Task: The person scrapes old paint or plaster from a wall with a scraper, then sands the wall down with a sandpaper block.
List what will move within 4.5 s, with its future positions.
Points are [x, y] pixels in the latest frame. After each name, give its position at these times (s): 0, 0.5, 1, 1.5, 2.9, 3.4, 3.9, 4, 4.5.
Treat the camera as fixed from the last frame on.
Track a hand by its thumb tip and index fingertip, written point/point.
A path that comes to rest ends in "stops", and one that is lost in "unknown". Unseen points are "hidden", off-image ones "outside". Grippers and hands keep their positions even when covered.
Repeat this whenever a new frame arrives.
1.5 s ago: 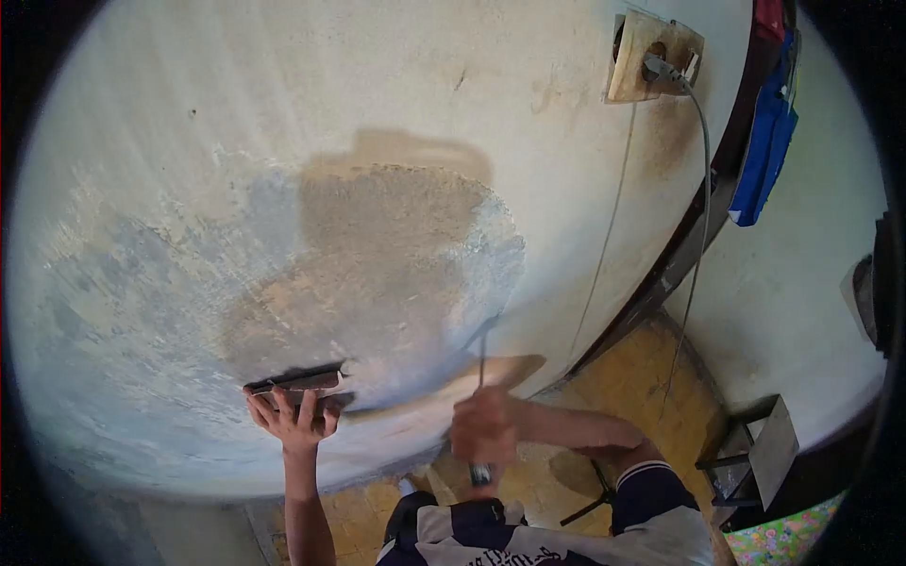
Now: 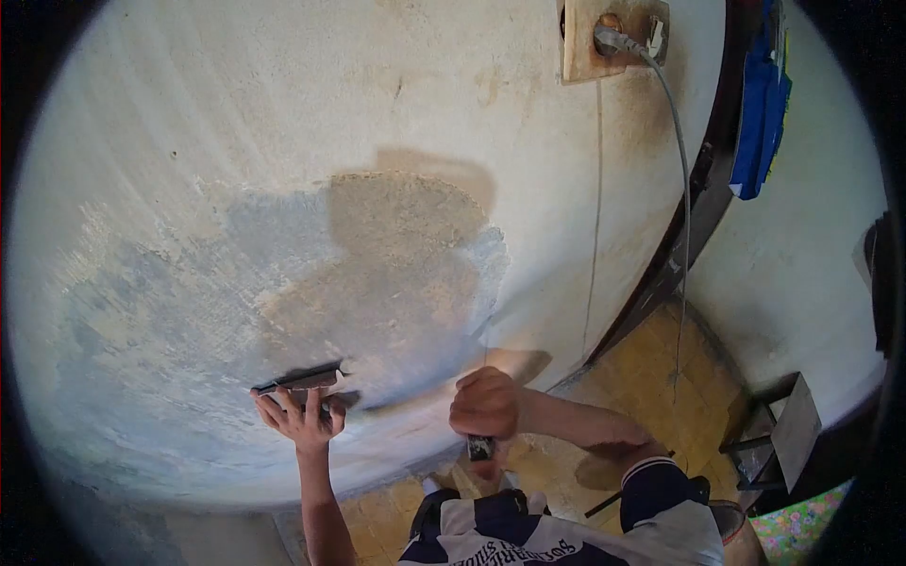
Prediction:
metal scraper with dark handle: [484, 389] [491, 360] [460, 446] [491, 523] [472, 414] [473, 419] [467, 409] [465, 446] [474, 471]
folded sandpaper block: [300, 379] [300, 377] [307, 377] [349, 509] [386, 520] [379, 519] [358, 544] [353, 551] [346, 552]
left hand: [331, 404]/[311, 380] [333, 405]/[310, 379] [313, 397]/[314, 396] [342, 518]/[343, 514] [375, 532]/[379, 525] [367, 531]/[369, 526] [347, 556]/[347, 549] [343, 562]/[344, 555] [335, 560]/[341, 558]
right hand: [469, 459]/[480, 425] [457, 401]/[474, 398] [441, 460]/[455, 442] [479, 530]/[484, 519] [459, 482]/[479, 468] [462, 497]/[481, 484] [450, 457]/[459, 456] [444, 479]/[450, 474] [434, 506]/[458, 491]

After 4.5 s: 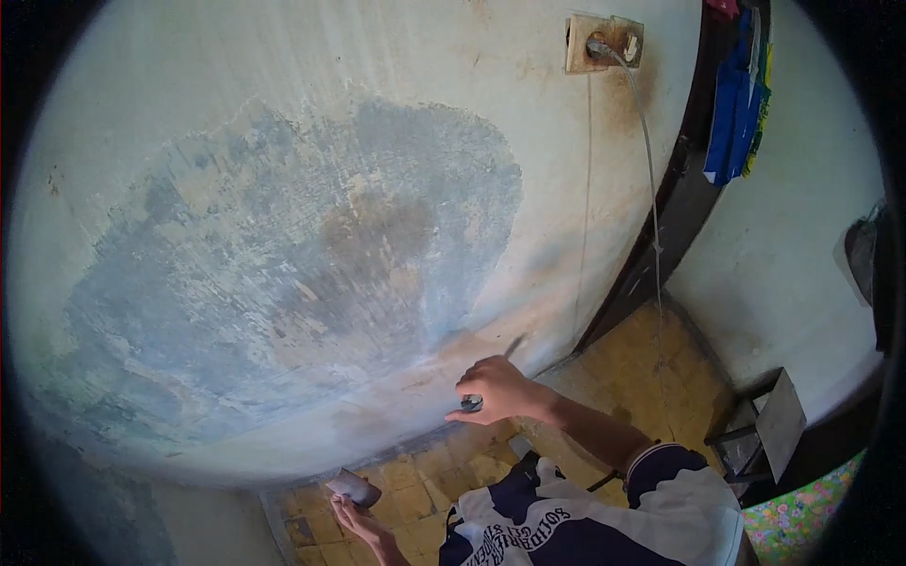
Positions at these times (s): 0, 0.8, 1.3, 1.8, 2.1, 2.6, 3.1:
metal scraper with dark handle: [491, 376] [501, 287] [504, 285] [493, 299] [497, 293] [505, 308] [512, 303]
folded sandpaper block: [354, 488] [387, 469] [385, 466] [368, 473] [364, 482] [374, 477] [396, 454]
left hand: [342, 497]/[348, 496] [375, 480]/[378, 478] [374, 479]/[378, 478] [357, 484]/[363, 484] [351, 492]/[354, 489] [362, 488]/[364, 483] [383, 466]/[387, 464]
right hand: [454, 413]/[475, 399] [494, 355]/[508, 334] [482, 334]/[498, 323] [484, 365]/[497, 349] [473, 340]/[490, 332] [495, 358]/[512, 347] [522, 381]/[528, 355]

